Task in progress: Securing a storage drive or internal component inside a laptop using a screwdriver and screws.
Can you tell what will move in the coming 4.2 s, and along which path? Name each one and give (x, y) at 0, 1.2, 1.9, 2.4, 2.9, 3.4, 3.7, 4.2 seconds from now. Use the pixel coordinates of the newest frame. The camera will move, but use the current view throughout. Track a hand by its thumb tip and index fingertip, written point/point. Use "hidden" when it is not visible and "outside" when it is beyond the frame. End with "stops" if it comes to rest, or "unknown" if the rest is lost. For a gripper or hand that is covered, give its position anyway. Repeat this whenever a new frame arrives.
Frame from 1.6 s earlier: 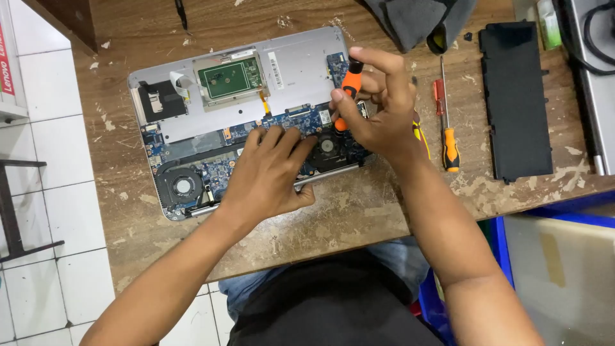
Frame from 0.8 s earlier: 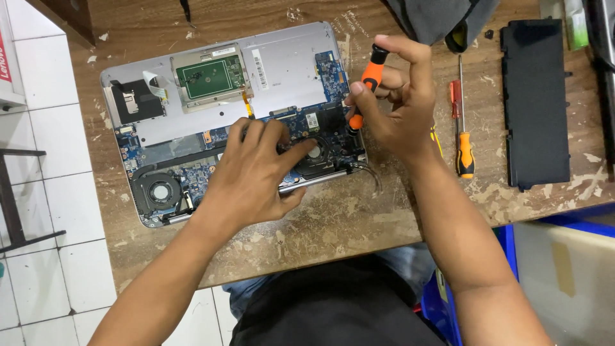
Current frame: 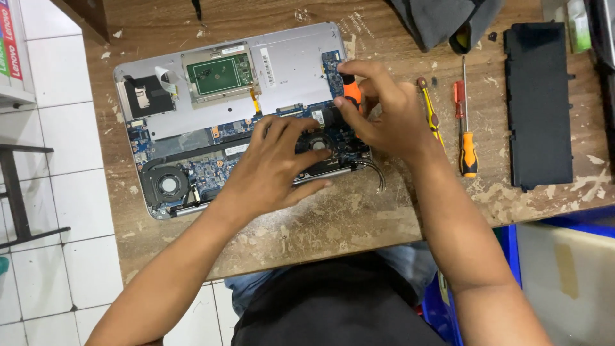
orange and black precision screwdriver: (352, 94) (369, 105) (368, 99) (366, 93) stops
left hand: (331, 183)/(326, 154) (295, 140)/(298, 138) (301, 138)/(295, 133) (296, 138)/(293, 139) stops
right hand: (336, 98)/(341, 73) (352, 103)/(356, 82) (345, 102)/(353, 79) (324, 146)/(321, 135) (338, 108)/(339, 106) (325, 154)/(322, 141) (327, 152)/(327, 150) (326, 138)/(329, 136)

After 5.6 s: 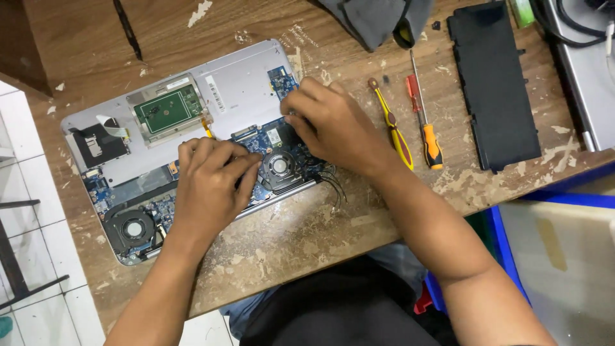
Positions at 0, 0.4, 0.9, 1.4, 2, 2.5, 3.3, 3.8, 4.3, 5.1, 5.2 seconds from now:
left hand: (256, 161)/(260, 162) (249, 161)/(254, 163) (251, 164)/(246, 162) (250, 166)/(249, 164) (249, 163)/(252, 164) (252, 163)/(253, 157) (253, 163)/(254, 157) (252, 163)/(250, 158) stops
right hand: (287, 118)/(287, 115) (270, 151)/(270, 152) (273, 153)/(265, 154) (276, 159)/(274, 164) (277, 158)/(274, 163) (280, 158)/(271, 161) (279, 155)/(270, 160) (278, 157)/(277, 162) (280, 156)/(271, 161) (278, 156)/(270, 158) (278, 150)/(269, 151)

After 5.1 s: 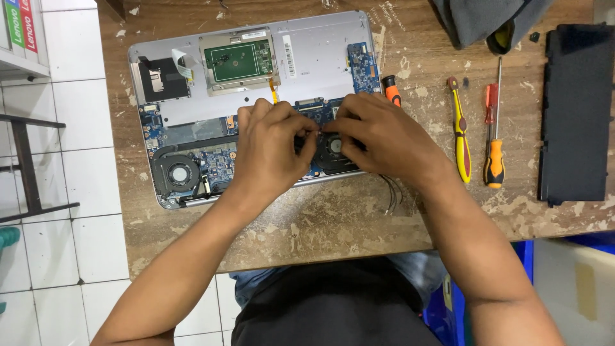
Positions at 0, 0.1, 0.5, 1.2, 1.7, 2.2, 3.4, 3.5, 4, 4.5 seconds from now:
opened silver laptop with exposed motherboard: (259, 110) (259, 110) (259, 110) (265, 110) (274, 110) (277, 110) (328, 101) stops
left hand: (312, 135)/(313, 133) (313, 135)/(312, 135) (313, 131)/(311, 133) (320, 132)/(316, 132) (304, 176)/(298, 114) (286, 201)/(295, 114) (228, 156)/(234, 155) (228, 154)/(235, 153) (232, 163)/(240, 158) (245, 150)/(246, 147)
right hand: (340, 136)/(331, 136) (341, 129)/(332, 129) (340, 133)/(338, 138) (332, 135)/(334, 130) (322, 155)/(323, 125) (319, 193)/(304, 122) (287, 161)/(282, 157) (281, 161)/(275, 156) (260, 158)/(257, 153) (271, 155)/(265, 153)

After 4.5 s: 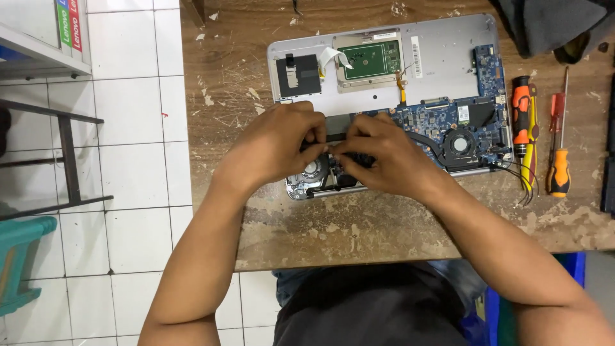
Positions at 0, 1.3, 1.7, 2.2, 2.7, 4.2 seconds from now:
left hand: (317, 152)/(317, 149) (305, 157)/(309, 156) (298, 156)/(301, 155) (282, 152)/(285, 149) (278, 157)/(281, 154) (375, 148)/(375, 146)
right hand: (340, 157)/(335, 155) (330, 154)/(335, 154) (331, 155)/(335, 156) (325, 166)/(323, 153) (322, 175)/(321, 153) (370, 157)/(375, 157)

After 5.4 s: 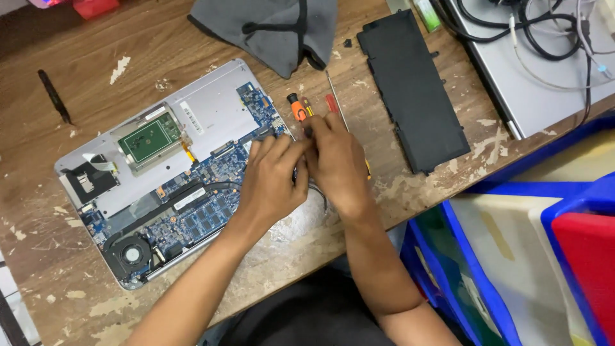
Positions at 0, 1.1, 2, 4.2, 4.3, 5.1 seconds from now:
orange and black precision screwdriver: (300, 113) (290, 109) (71, 180) (116, 184) (117, 177) (186, 145)
left hand: (301, 161)/(311, 148) (282, 158)/(302, 138) (93, 215)/(117, 187) (125, 206)/(141, 199) (131, 202)/(139, 196) (157, 196)/(147, 182)
right hand: (310, 150)/(304, 132) (290, 137)/(305, 136) (129, 205)/(112, 188) unknown

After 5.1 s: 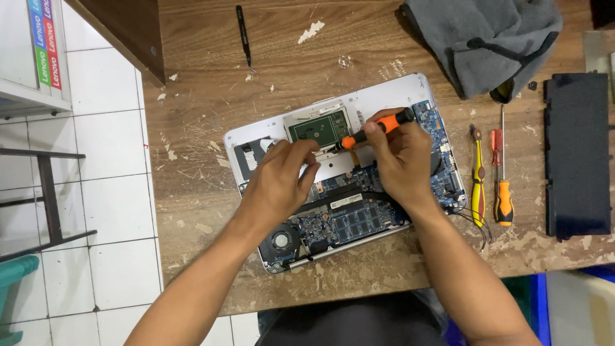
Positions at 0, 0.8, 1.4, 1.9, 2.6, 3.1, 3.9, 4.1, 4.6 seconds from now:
orange and black precision screwdriver: (373, 129) (373, 130) (373, 128) (383, 131) (384, 133) (383, 135) (383, 142) (383, 142) (381, 147)
left hand: (315, 165)/(320, 150) (319, 165)/(323, 153) (317, 161)/(321, 152) (331, 166)/(330, 161) (329, 166)/(331, 162) (330, 168)/(327, 168) (328, 170)/(324, 170) stops
right hand: (374, 125)/(371, 128) (374, 123)/(375, 125) (375, 122)/(371, 124) (395, 114)/(383, 121) (394, 117)/(382, 124) (392, 122)/(381, 127) (397, 128)/(384, 128) (396, 128)/(383, 129) (385, 136)/(379, 134)

